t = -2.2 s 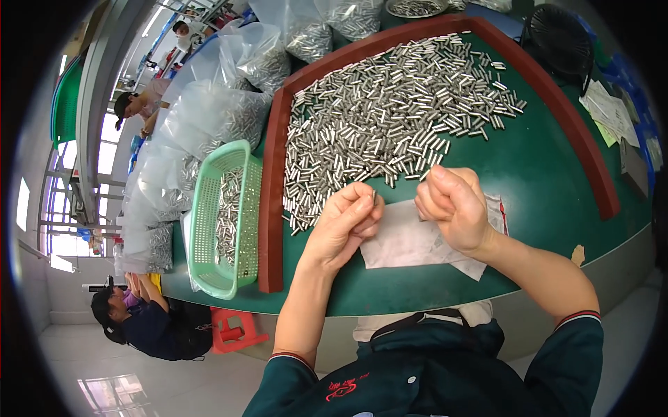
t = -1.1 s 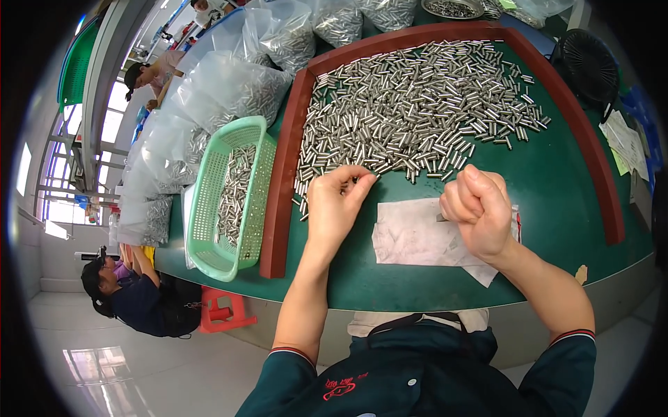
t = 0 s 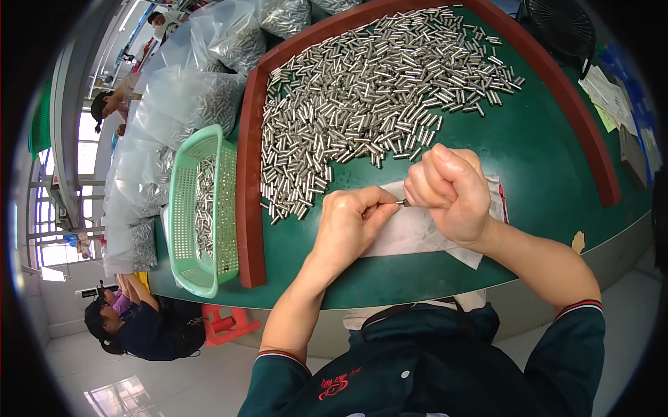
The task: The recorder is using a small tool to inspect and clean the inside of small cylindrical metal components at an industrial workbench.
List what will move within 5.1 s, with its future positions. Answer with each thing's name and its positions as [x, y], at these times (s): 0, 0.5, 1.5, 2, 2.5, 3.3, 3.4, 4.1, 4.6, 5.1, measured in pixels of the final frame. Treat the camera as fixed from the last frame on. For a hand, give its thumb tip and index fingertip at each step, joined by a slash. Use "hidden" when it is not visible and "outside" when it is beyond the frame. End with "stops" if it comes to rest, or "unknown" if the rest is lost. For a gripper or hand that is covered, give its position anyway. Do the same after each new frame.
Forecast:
small metal hand tool: [407, 202] [408, 204] hidden hidden hidden [412, 198] [415, 198] [412, 201] [410, 203] [421, 194]
small steel cylinder: [399, 203] [400, 203] [357, 174] [354, 171] hidden hidden hidden hidden hidden hidden
small steel cylinder: hidden hidden hidden hidden hidden [341, 170] [352, 177] [399, 206] stops
left hand: [390, 206]/[387, 203] [393, 207]/[388, 203] [347, 169]/[362, 166] [341, 166]/[354, 164] [179, 208]/[172, 202] [333, 181]/[328, 181] [342, 186]/[339, 184] [389, 210]/[387, 209] stops

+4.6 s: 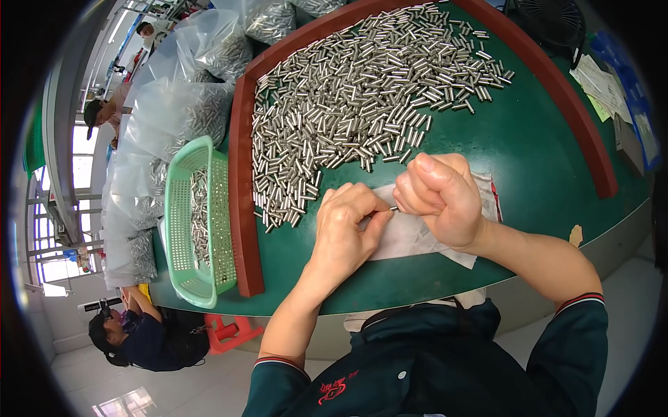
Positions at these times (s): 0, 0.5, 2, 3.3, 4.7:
small metal hand tool: [400, 208] [411, 199] [405, 201] [403, 212] [398, 212]
left hand: [383, 214]/[380, 214] [381, 213]/[378, 210] [368, 204]/[363, 203] [378, 221]/[374, 218] [378, 221]/[372, 220]
right hand: [420, 153]/[444, 202] [427, 135]/[451, 184] [428, 139]/[454, 185] [421, 144]/[449, 197] [419, 152]/[444, 202]

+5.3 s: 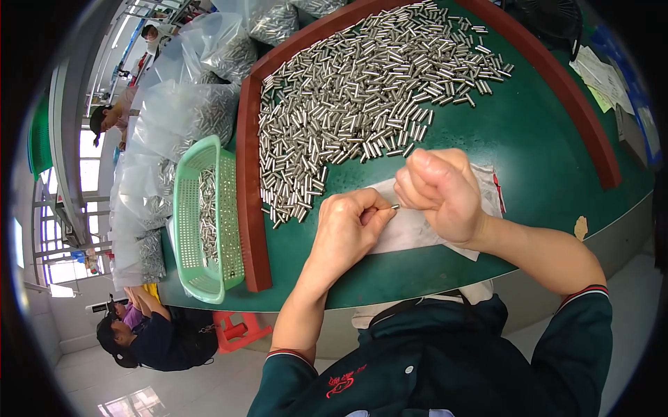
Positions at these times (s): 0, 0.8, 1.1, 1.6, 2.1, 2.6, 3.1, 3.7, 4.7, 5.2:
small steel cylinder: [395, 206] [331, 182] hidden hidden hidden hidden hidden hidden hidden hidden
small steel cylinder: hidden hidden hidden hidden hidden hidden [333, 184] [396, 207] stops
left hand: [384, 213]/[377, 214] [316, 161]/[333, 164] [351, 163]/[347, 156] [355, 166]/[348, 164] [351, 179]/[339, 181] [333, 186]/[324, 187] [332, 194]/[323, 195] [382, 215]/[378, 214] [384, 215]/[376, 217] [383, 216]/[373, 219]
right hand: [415, 153]/[439, 198] [425, 139]/[450, 183] [422, 140]/[450, 184] [420, 139]/[450, 181] [419, 137]/[449, 179] [418, 136]/[448, 178] [419, 135]/[449, 178] [420, 139]/[449, 187] stops

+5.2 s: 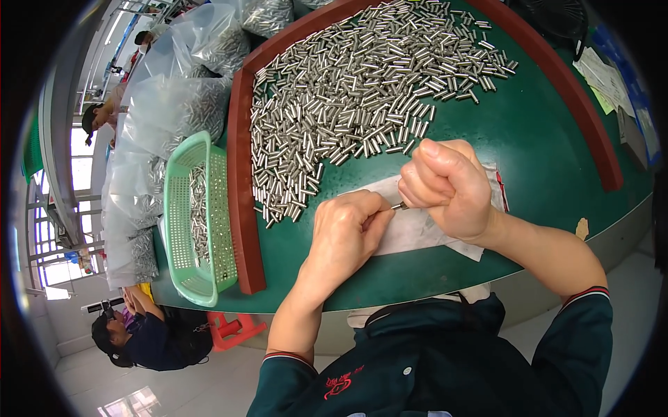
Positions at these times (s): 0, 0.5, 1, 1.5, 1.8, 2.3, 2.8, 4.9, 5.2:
small steel cylinder: [396, 207] [393, 206] [353, 174] [350, 170] [338, 166] hidden hidden hidden hidden
small steel cylinder: hidden hidden hidden hidden hidden hidden [350, 162] [392, 203] [392, 204]
left hand: [382, 215]/[371, 218] [381, 212]/[374, 214] [343, 179]/[347, 170] [339, 172]/[349, 163] [327, 164]/[346, 155] [341, 171]/[333, 167] [346, 168]/[340, 164] [380, 211]/[376, 206] [381, 211]/[375, 208]

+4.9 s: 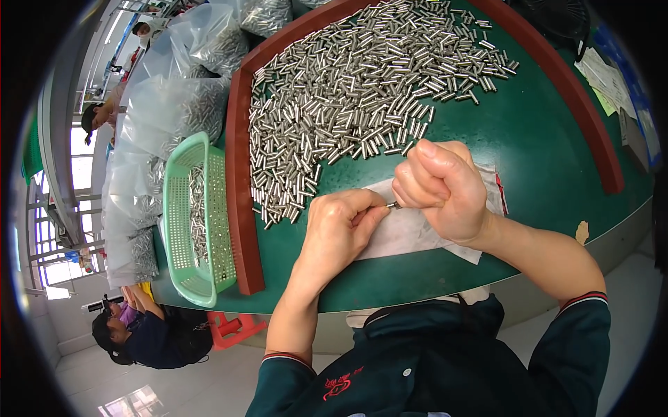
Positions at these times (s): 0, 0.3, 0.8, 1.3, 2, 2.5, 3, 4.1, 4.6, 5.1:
small steel cylinder: hidden hidden hidden hidden hidden hidden [388, 203] [387, 205] [376, 191] [350, 177]
right hand: [420, 139]/[447, 192] [406, 158]/[436, 206] [419, 148]/[446, 199] [422, 149]/[450, 197] unknown

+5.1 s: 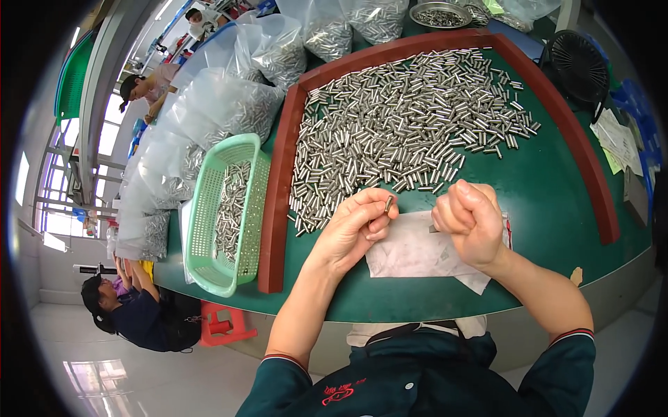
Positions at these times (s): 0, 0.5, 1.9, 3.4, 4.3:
small metal hand tool: [432, 229] hidden hidden [419, 229] [417, 231]
small steel cylinder: hidden hidden [412, 232] [413, 231] [383, 200]
left hand: [380, 204]/[388, 200] [349, 183]/[358, 192] [403, 236]/[400, 231] [405, 234]/[401, 231] [375, 200]/[380, 204]

